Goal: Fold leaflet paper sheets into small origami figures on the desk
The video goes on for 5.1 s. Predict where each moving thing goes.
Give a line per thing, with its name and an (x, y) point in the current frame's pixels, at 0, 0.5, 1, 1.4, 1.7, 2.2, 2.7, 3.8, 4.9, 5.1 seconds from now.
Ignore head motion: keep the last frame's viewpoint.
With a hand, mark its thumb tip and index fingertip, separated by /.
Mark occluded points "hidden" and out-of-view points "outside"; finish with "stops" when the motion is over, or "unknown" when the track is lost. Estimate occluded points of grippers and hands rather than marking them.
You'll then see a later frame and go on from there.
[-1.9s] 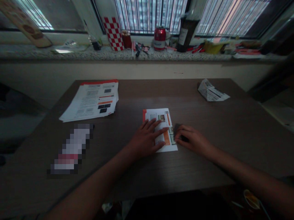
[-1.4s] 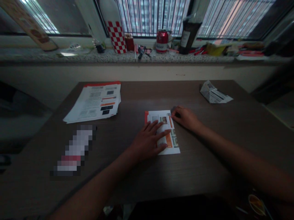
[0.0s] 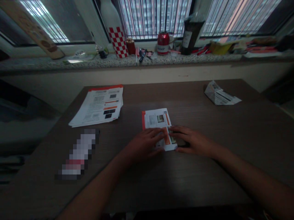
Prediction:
white and orange folded leaflet: (159, 130) (159, 130) (159, 129) (161, 126) (162, 125) (163, 128) (163, 128) (165, 134) stops
left hand: (162, 150)/(167, 135) (160, 151)/(167, 139) (158, 155)/(165, 139) (150, 141)/(159, 138) (152, 140)/(159, 136) (153, 134)/(156, 134) (154, 129)/(154, 123) (157, 137)/(159, 128) (155, 127)/(156, 125) (155, 127)/(155, 125)
right hand: (177, 151)/(168, 137) (178, 153)/(169, 138) (179, 142)/(175, 142) (182, 141)/(177, 135) (179, 137)/(174, 131) (179, 134)/(179, 135) (178, 132)/(181, 136) (174, 128)/(174, 124) stops

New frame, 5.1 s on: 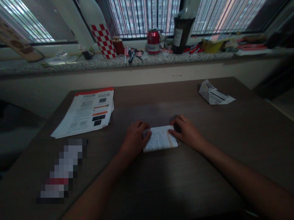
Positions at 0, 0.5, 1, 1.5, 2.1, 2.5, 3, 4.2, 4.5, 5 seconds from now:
left hand: (150, 132)/(150, 130) (149, 132)/(150, 130) (149, 131)/(149, 129) (149, 132)/(149, 130) (149, 131)/(149, 130) (149, 132)/(149, 129) (149, 131)/(149, 129) (161, 141)/(160, 130) stops
right hand: (170, 130)/(171, 126) (171, 129)/(172, 126) (171, 128)/(171, 126) (171, 128)/(172, 126) (171, 128)/(172, 126) (171, 129)/(171, 126) (171, 129)/(169, 128) (170, 131)/(169, 130) (168, 132)/(165, 127) (162, 145)/(158, 129)

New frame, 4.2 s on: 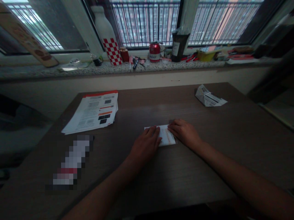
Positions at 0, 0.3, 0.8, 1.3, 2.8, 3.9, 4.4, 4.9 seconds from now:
left hand: (160, 138)/(160, 129) (160, 138)/(161, 129) (159, 139)/(160, 128) (159, 141)/(160, 129) (156, 147)/(154, 137) (163, 151)/(168, 139) (162, 149)/(168, 138) (162, 149)/(162, 135)
right hand: (169, 129)/(168, 129) (167, 130)/(165, 126) (161, 142)/(158, 127) (160, 144)/(159, 127) (169, 141)/(163, 133) (168, 125)/(169, 127) (168, 121)/(169, 122) (169, 130)/(169, 131)

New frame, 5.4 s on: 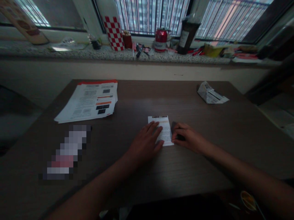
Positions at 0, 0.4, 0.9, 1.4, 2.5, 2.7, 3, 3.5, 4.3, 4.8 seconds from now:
white and orange folded leaflet: (160, 131) (160, 131) (152, 129) (150, 127) (150, 127) (150, 126) (149, 125) (157, 117) stops
right hand: (174, 140)/(173, 140) (174, 143)/(174, 143) (173, 137)/(166, 125) (171, 134)/(163, 125) (162, 128)/(156, 115) (162, 129)/(156, 116) (163, 128)/(157, 116) (174, 134)/(168, 125) (176, 135)/(168, 126) (176, 136)/(169, 128)

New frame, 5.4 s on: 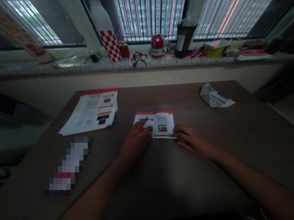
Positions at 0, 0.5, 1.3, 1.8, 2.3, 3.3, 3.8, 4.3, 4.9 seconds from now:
white and orange folded leaflet: (154, 125) (155, 125) (162, 131) (163, 131) (161, 131) (160, 131) (163, 131) stops
left hand: (148, 135)/(153, 130) (155, 139)/(158, 130) (164, 150)/(168, 141) (166, 156)/(171, 148) (167, 157)/(169, 150) (167, 157)/(171, 146) (166, 157)/(170, 147) (164, 158)/(171, 148) (166, 156)/(171, 145)
right hand: (178, 144)/(171, 138) (178, 142)/(171, 134) (182, 140)/(176, 135) (180, 134)/(180, 132) (169, 127)/(171, 126) (168, 125)/(169, 125) (174, 145)/(167, 136) (173, 140)/(168, 136) (172, 140)/(166, 134)

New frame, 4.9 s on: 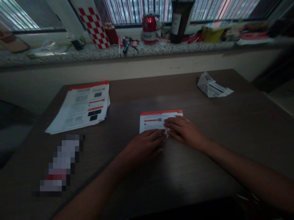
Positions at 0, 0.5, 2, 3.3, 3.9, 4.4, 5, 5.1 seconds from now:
right hand: (169, 133)/(163, 127) (170, 132)/(163, 127) (170, 132)/(163, 127) (171, 137)/(173, 137) (171, 135)/(173, 136) (178, 119)/(179, 121) (176, 125)/(171, 112) (174, 133)/(167, 120)

